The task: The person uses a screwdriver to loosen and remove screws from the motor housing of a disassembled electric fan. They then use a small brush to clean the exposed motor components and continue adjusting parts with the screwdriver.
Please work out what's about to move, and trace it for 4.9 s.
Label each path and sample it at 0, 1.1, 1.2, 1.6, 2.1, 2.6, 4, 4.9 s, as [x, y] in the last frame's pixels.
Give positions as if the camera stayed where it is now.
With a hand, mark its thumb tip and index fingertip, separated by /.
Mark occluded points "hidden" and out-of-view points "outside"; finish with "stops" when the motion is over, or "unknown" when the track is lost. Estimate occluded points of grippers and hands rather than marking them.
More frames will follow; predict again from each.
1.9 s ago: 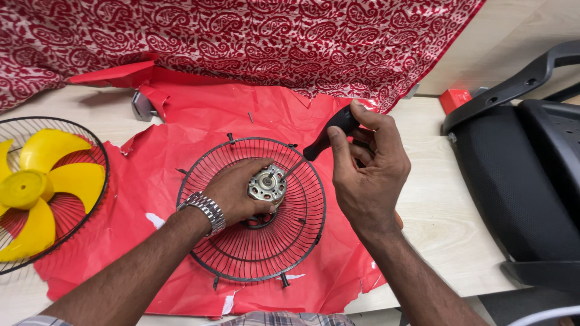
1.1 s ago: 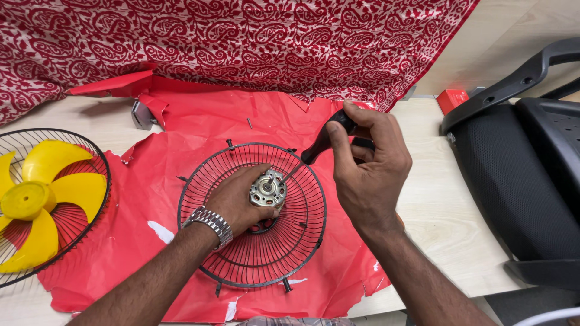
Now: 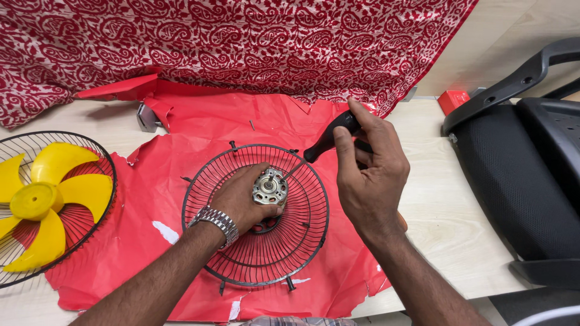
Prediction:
black-handled screwdriver: [321, 145] [315, 145] [316, 145] [318, 144] [319, 143] [314, 144] [317, 154] [318, 159]
left hand: [279, 212]/[264, 164] [278, 213]/[263, 164] [278, 213]/[263, 163] [278, 212]/[263, 163] [278, 212]/[263, 164] [279, 213]/[263, 163] [328, 159]/[323, 136] [332, 153]/[332, 125]
right hand: [342, 130]/[352, 100] [335, 129]/[344, 104] [335, 128]/[347, 104] [341, 122]/[350, 108] [342, 126]/[354, 105] [331, 134]/[346, 102] [338, 146]/[349, 119] [337, 144]/[349, 117]

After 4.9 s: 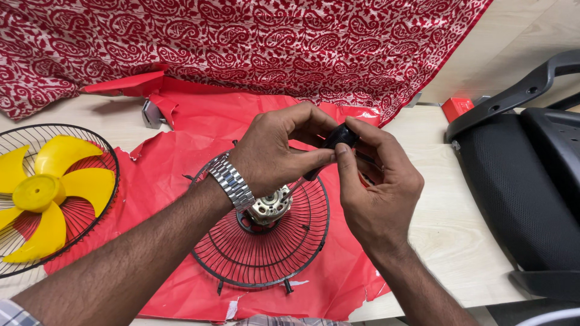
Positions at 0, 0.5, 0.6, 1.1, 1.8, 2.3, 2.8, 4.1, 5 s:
black-handled screwdriver: [322, 161] [315, 165] [308, 169] [308, 173] [313, 171] [301, 183] [287, 185] [286, 185] [281, 186]
left hand: [336, 156]/[337, 128] [321, 178]/[318, 148] [315, 186]/[309, 150] [316, 196]/[301, 159] [320, 184]/[312, 158] [305, 198]/[295, 163] [292, 200]/[288, 167] [285, 194]/[272, 172] [289, 204]/[268, 172]
right hand: [341, 147]/[354, 121] [327, 166]/[338, 142] [312, 171]/[330, 148] [305, 169]/[317, 148] [320, 177]/[336, 141] [307, 199]/[322, 165] [294, 197]/[299, 162] [276, 182]/[292, 157] [279, 191]/[289, 163]

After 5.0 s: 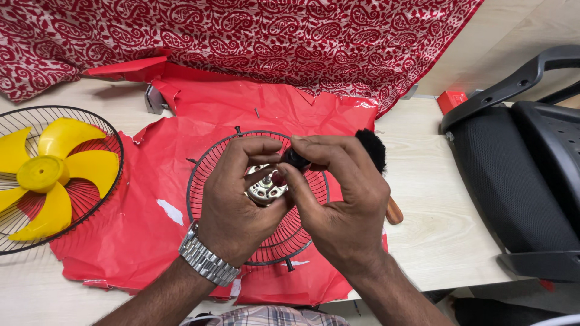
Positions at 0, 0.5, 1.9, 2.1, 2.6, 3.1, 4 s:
black-handled screwdriver: [286, 164] [284, 166] [280, 158] [276, 160] [272, 151] [267, 145] [260, 137]
left hand: [294, 182]/[274, 149] [289, 175]/[282, 151] [281, 177]/[271, 136] [281, 176]/[274, 141] [274, 165]/[271, 127] [266, 163]/[247, 132] [259, 158]/[249, 126]
right hand: [285, 168]/[296, 140] [280, 170]/[298, 142] [276, 164]/[282, 132] [277, 176]/[287, 135] [278, 165]/[281, 127] [263, 160]/[265, 115] [262, 150]/[264, 112]

